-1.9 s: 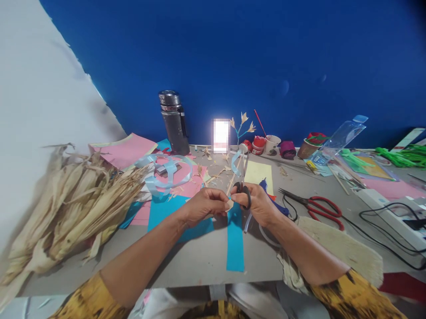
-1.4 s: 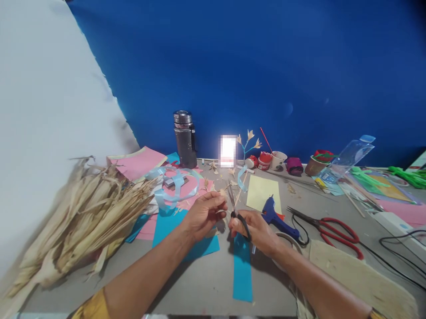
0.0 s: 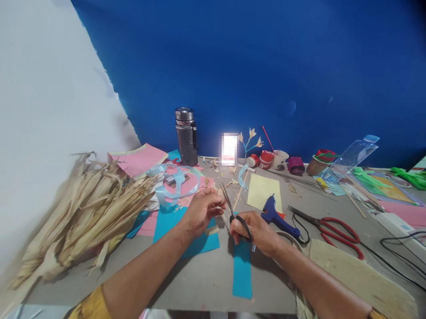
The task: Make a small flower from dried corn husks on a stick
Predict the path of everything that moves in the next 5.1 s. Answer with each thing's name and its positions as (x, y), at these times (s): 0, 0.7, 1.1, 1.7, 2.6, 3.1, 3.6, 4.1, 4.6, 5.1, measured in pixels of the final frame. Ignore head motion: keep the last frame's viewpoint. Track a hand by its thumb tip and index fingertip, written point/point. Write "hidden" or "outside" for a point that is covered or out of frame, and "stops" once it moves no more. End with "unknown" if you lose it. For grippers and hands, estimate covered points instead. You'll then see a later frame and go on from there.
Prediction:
black-handled scissors: (234, 214) (234, 216) (237, 209) (233, 211) (231, 214) (228, 207) (231, 209) stops
small corn husk petal: (220, 193) (220, 195) (223, 196) (233, 212) (228, 201) (228, 205) (233, 211) (236, 210) (238, 215) (239, 210)
left hand: (224, 199)/(218, 201) (223, 203)/(217, 204) (225, 202)/(220, 201) (234, 214)/(232, 215) (230, 201)/(223, 208) (229, 203)/(221, 209) (235, 216)/(228, 217) (238, 210)/(230, 217) (240, 212)/(231, 220) (240, 210)/(234, 218)
right hand: (229, 221)/(234, 239) (227, 225)/(238, 240) (232, 213)/(232, 230) (226, 227)/(231, 232) (236, 220)/(233, 215) (237, 212)/(234, 216) (231, 212)/(236, 213) (238, 212)/(238, 211) (240, 213)/(245, 211) (243, 212)/(248, 210)

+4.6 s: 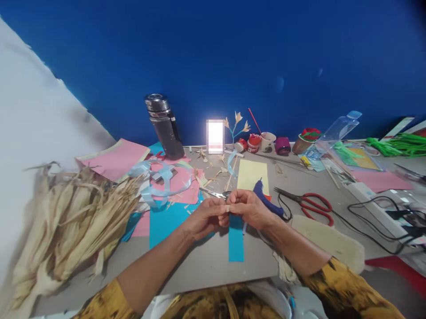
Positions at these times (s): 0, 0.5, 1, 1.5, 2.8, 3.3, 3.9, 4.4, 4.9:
small corn husk petal: (227, 208) (227, 205) (226, 204) (223, 198) (225, 199) (226, 201) (223, 202) (209, 186) (200, 180)
left hand: (229, 207)/(221, 213) (228, 206)/(224, 212) (222, 202)/(223, 209) (228, 202)/(223, 206) (229, 209)/(225, 192) (232, 211)/(229, 192) (229, 207)/(223, 190) (211, 191)/(206, 182) (204, 185)/(197, 179)
right hand: (228, 207)/(234, 203) (231, 207)/(236, 202) (233, 206)/(238, 202) (231, 197)/(234, 194) (224, 207)/(229, 196) (230, 204)/(230, 197) (234, 190)/(235, 196) (227, 202)/(228, 198) (221, 202)/(223, 203)

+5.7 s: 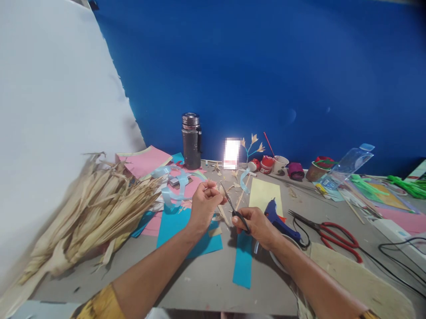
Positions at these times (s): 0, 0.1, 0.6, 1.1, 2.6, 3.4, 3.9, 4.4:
black-handled scissors: (234, 212) (234, 212) (235, 212) (238, 207) (243, 205) (250, 198) (246, 203) (245, 205)
small corn husk petal: (220, 190) (220, 190) (222, 190) (222, 189) (225, 192) (223, 198) hidden hidden
left hand: (223, 196)/(214, 186) (223, 196)/(214, 186) (224, 196)/(215, 187) (225, 193)/(216, 186) (225, 199)/(223, 194) (221, 203)/(223, 201) (214, 218)/(216, 221) (214, 217)/(214, 222)
right hand: (229, 220)/(238, 230) (229, 220)/(238, 231) (230, 220)/(241, 231) (235, 211)/(239, 225) (238, 211)/(250, 210) (244, 203)/(253, 207) (242, 209)/(251, 208) (241, 211)/(249, 209)

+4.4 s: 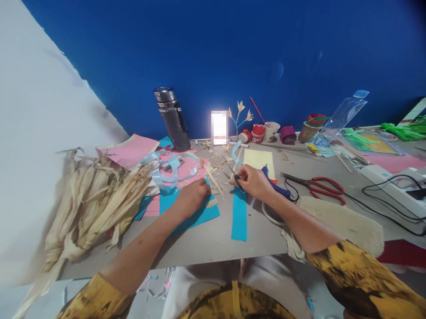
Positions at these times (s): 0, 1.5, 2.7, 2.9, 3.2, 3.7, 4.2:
black-handled scissors: (236, 175) (237, 173) (235, 177) (233, 179) (230, 185) (222, 177) (222, 177)
small corn husk piece: hidden (218, 175) (212, 172) (213, 174) (215, 175) (224, 185) (226, 188)
left hand: (208, 191)/(210, 196) (219, 182)/(213, 183) (210, 177)/(207, 179) (213, 179)/(209, 181) (214, 180)/(211, 183) (226, 190)/(222, 189) (229, 194)/(224, 195)
right hand: (232, 182)/(240, 179) (232, 180)/(237, 172) (232, 184)/(242, 180) (234, 187)/(239, 182) (235, 188)/(234, 186) (222, 186)/(228, 186) (225, 193)/(229, 189)

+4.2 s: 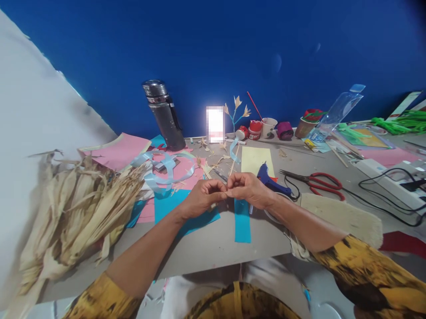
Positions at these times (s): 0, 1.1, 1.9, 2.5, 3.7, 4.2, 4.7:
small corn husk piece: (226, 189) (226, 191) (228, 189) (226, 190) (235, 172) (233, 182) (225, 184)
left hand: (230, 195)/(224, 197) (230, 198)/(224, 199) (227, 193)/(222, 196) (229, 194)/(223, 196) (226, 192)/(229, 194) (219, 178)/(213, 177) (225, 183)/(221, 179)
right hand: (226, 195)/(230, 189) (225, 197)/(230, 191) (235, 181)/(230, 182) (227, 193)/(228, 187) (239, 170)/(242, 167) (238, 177)/(238, 173) (227, 183)/(229, 179)

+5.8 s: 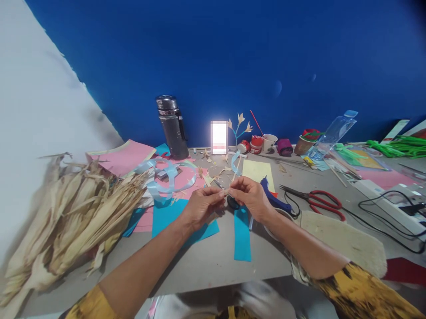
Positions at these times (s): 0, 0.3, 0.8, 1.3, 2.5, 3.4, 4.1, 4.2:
small corn husk petal: (223, 191) (223, 189) (212, 187) (209, 185) (206, 187) (207, 183) stops
small corn husk piece: (226, 191) (225, 189) (207, 179) stops
left hand: (227, 195)/(224, 194) (228, 195)/(225, 194) (217, 190)/(214, 191) (213, 189)/(209, 193) (210, 195)/(209, 198) (213, 192)/(211, 195) (212, 187)/(208, 188) (212, 187)/(209, 188)
right hand: (228, 190)/(232, 188) (227, 190)/(232, 190) (234, 202)/(238, 198) (230, 202)/(235, 206) (227, 213)/(235, 217) (226, 202)/(239, 205) (233, 204)/(235, 201) (234, 204)/(233, 200)

